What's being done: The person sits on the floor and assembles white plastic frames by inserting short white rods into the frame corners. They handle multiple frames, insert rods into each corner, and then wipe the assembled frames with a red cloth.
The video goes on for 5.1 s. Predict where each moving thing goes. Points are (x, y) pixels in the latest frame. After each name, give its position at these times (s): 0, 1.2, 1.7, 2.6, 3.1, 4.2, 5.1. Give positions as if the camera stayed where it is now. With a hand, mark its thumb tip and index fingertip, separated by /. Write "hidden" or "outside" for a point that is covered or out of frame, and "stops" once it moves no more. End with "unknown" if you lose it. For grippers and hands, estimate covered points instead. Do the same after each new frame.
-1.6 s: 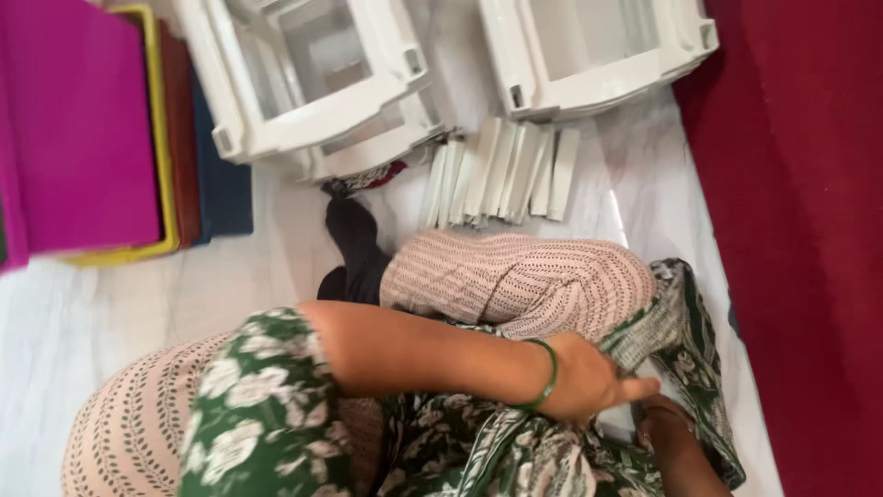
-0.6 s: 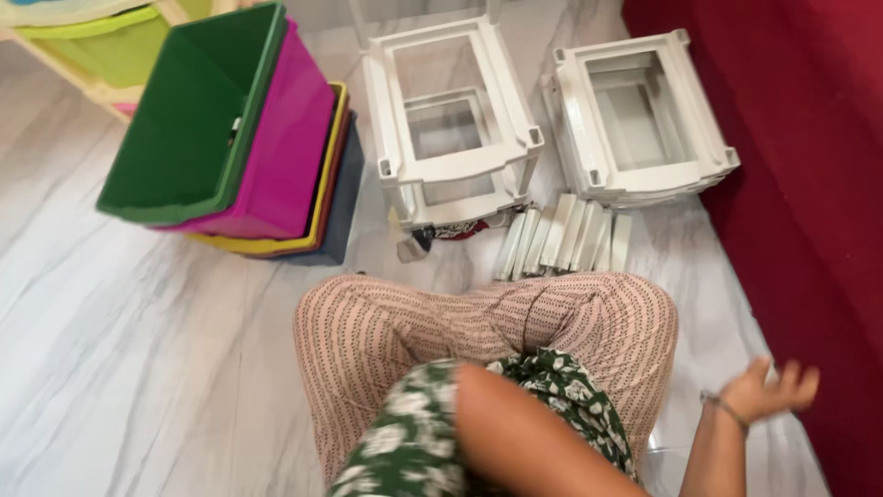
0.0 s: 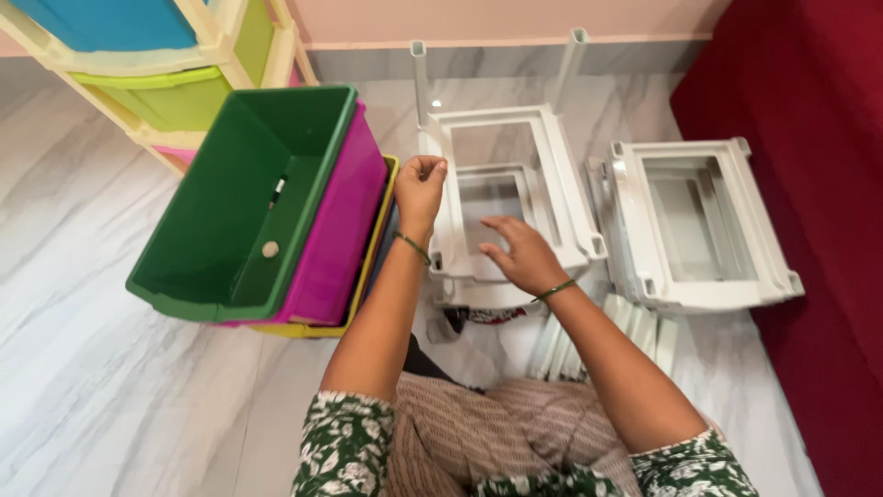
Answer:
white plastic rod: (419, 83) (421, 74) (419, 77) (416, 80) (418, 70) (651, 245) (631, 292)
left hand: (446, 165)/(444, 163) (430, 119)/(413, 105) (422, 116)/(412, 105) (422, 115)/(412, 102) (427, 113)/(411, 98) (624, 290)/(620, 264) (609, 329)/(599, 294)
right hand: (483, 250)/(487, 223) (416, 93)/(426, 87) (418, 96)/(425, 87) (417, 101)/(422, 86) (418, 91)/(430, 83) (624, 271)/(636, 261) (609, 323)/(630, 321)

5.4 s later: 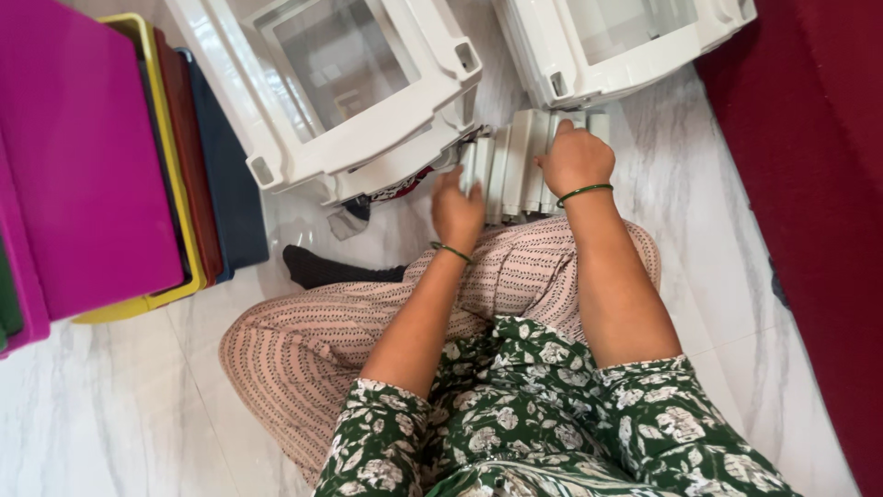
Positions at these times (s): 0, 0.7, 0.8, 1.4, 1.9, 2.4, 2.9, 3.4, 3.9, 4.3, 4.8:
red and white checked cloth: (393, 189) (451, 182) (447, 174) (450, 307) stops
white plastic frame: (324, 48) (324, 48) (324, 48) (324, 48) outside (267, 21) (267, 21) (264, 17) (280, 34) (290, 40) (296, 37)
left hand: (480, 185)/(462, 166) (456, 200)/(451, 199) (447, 198)/(443, 204) (419, 173)/(410, 170) (340, 142)/(344, 92) (355, 60)/(328, 12) outside outside outside outside outside
right hand: (536, 161)/(565, 139) (467, 222)/(456, 202) (452, 228)/(444, 208) (419, 242)/(424, 219) (421, 83)/(445, 23) (408, 28)/outside outside outside outside outside outside

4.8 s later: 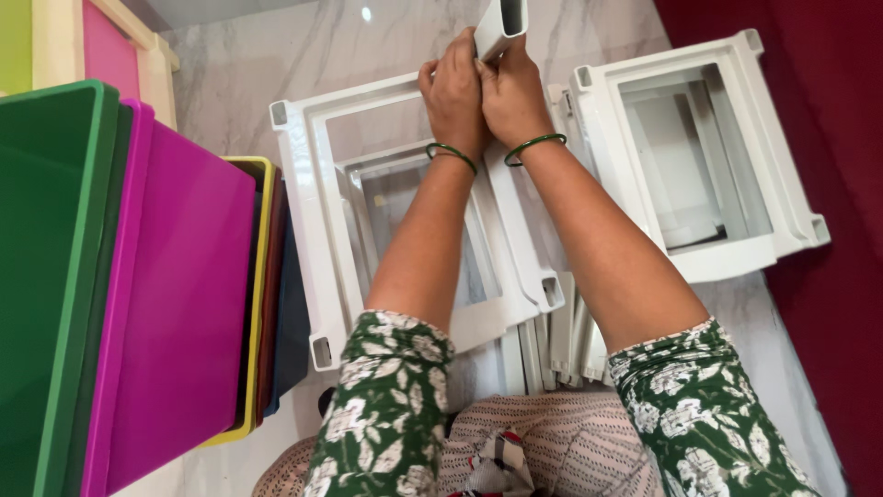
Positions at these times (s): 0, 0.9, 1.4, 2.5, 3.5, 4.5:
white plastic rod: (499, 30) (690, 290) (622, 301) (634, 317) stops
stack of colored plastic bins: (124, 297) (124, 297) (124, 297) (124, 297) (36, 333) (18, 475)
white plastic frame: (411, 214) (443, 206) (443, 206) (443, 206) (443, 206) (455, 192)
left hand: (481, 64)/(469, 29) (662, 343)/(662, 319) (617, 351)/(612, 312) (428, 353)/(421, 334) (168, 464)/(180, 442) (364, 301)/(342, 287)
right hand: (484, 63)/(502, 22) (664, 332)/(679, 301) (626, 342)/(652, 316) (424, 368)/(412, 338) (202, 362)/(236, 323) (430, 337)/(435, 283)

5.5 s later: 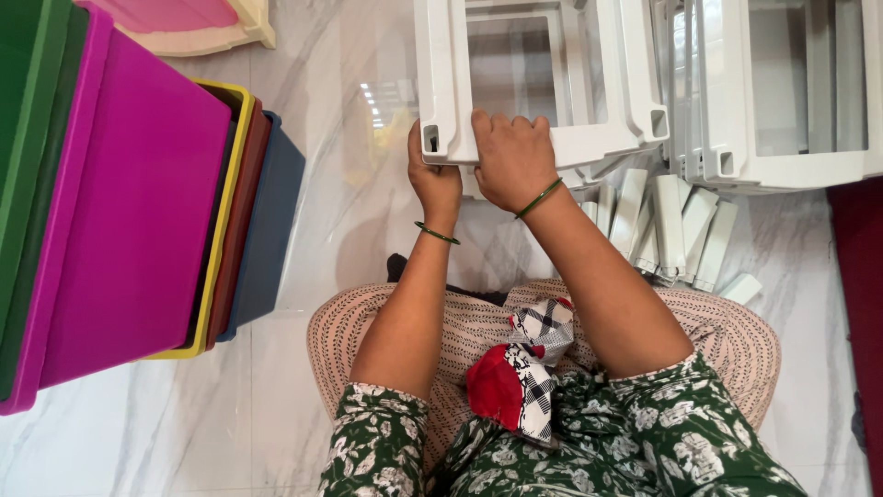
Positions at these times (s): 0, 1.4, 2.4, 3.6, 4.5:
white plastic frame: (531, 44) (522, 25) (522, 31) (539, 23) (541, 24)
left hand: (448, 149)/(426, 118) (600, 166)/(628, 121) (610, 158)/(654, 110) (433, 112)/(419, 97) (382, 130)/(414, 104)
right hand: (486, 162)/(482, 117) (627, 155)/(625, 124) (597, 177)/(631, 127) (496, 191)/(526, 113) (510, 165)/(489, 109)

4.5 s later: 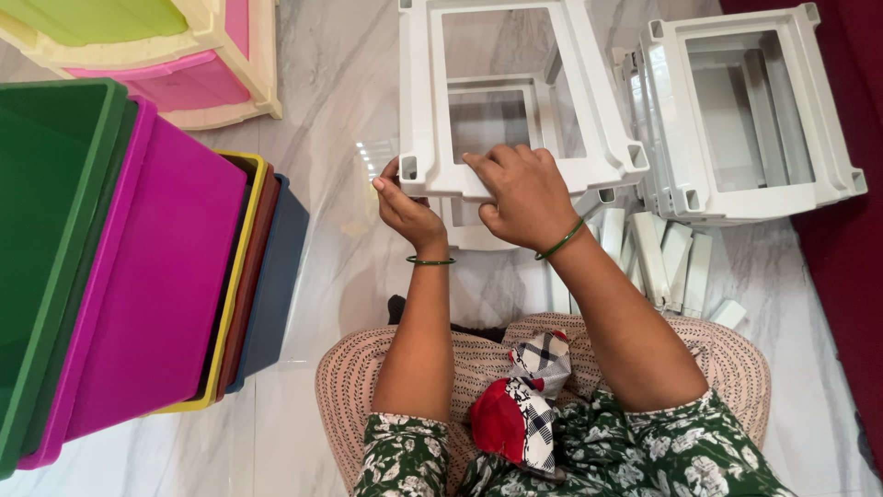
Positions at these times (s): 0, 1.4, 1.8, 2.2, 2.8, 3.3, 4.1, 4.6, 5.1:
white plastic frame: (508, 86) (528, 67) (548, 69) (591, 31) outside outside (824, 91) (786, 195) (786, 195)
left hand: (375, 180)/(402, 156) (399, 124)/(397, 97) (390, 114)/(402, 87) (398, 115)/(408, 81) (647, 206)/(618, 141) (708, 168)/(688, 126) (672, 189)/(643, 152) (677, 223)/(688, 188) (543, 254)/(546, 233)
right hand: (491, 204)/(469, 157) (545, 145)/(573, 86) (646, 84)/(676, 53) (685, 70)/(711, 31) (872, 190)/(882, 168) (774, 185)/(824, 174) (739, 194)/(770, 191) (729, 195)/(789, 197) (561, 225)/(580, 191)

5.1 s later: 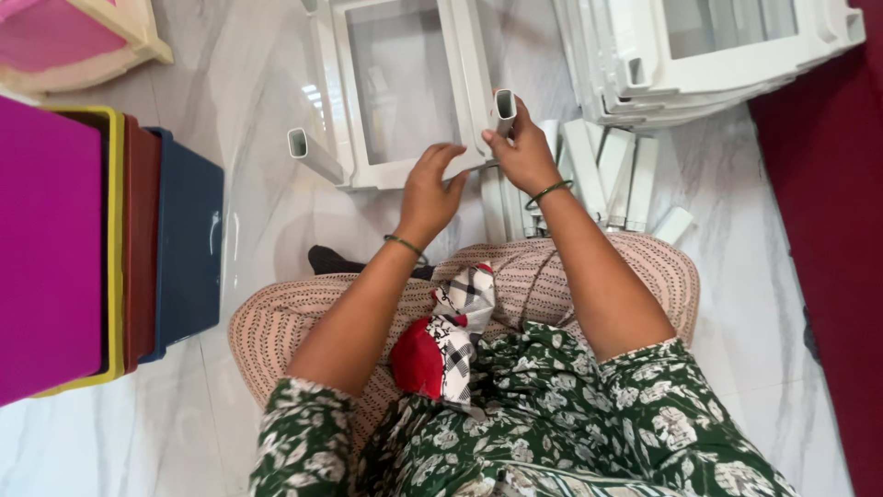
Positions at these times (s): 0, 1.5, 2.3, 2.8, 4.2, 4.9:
white plastic frame: (403, 80) (378, 94) (378, 91) (372, 87) stops
white plastic rod: (505, 113) (474, 125) (474, 131) (525, 152) (541, 175) (541, 175)
white plastic rod: (316, 156) (316, 156) (316, 156) (316, 156) (278, 143) (325, 148)
left hand: (464, 173)/(463, 148) (471, 169)/(466, 135) (470, 163)/(461, 131) (516, 197)/(504, 163) (290, 142)/(246, 122) (347, 169)/(337, 139)
right hand: (484, 136)/(500, 91) (463, 147)/(470, 113) (465, 154)/(470, 121) (511, 161)/(555, 84) (382, 210)/(383, 155) (334, 178)/(331, 139)

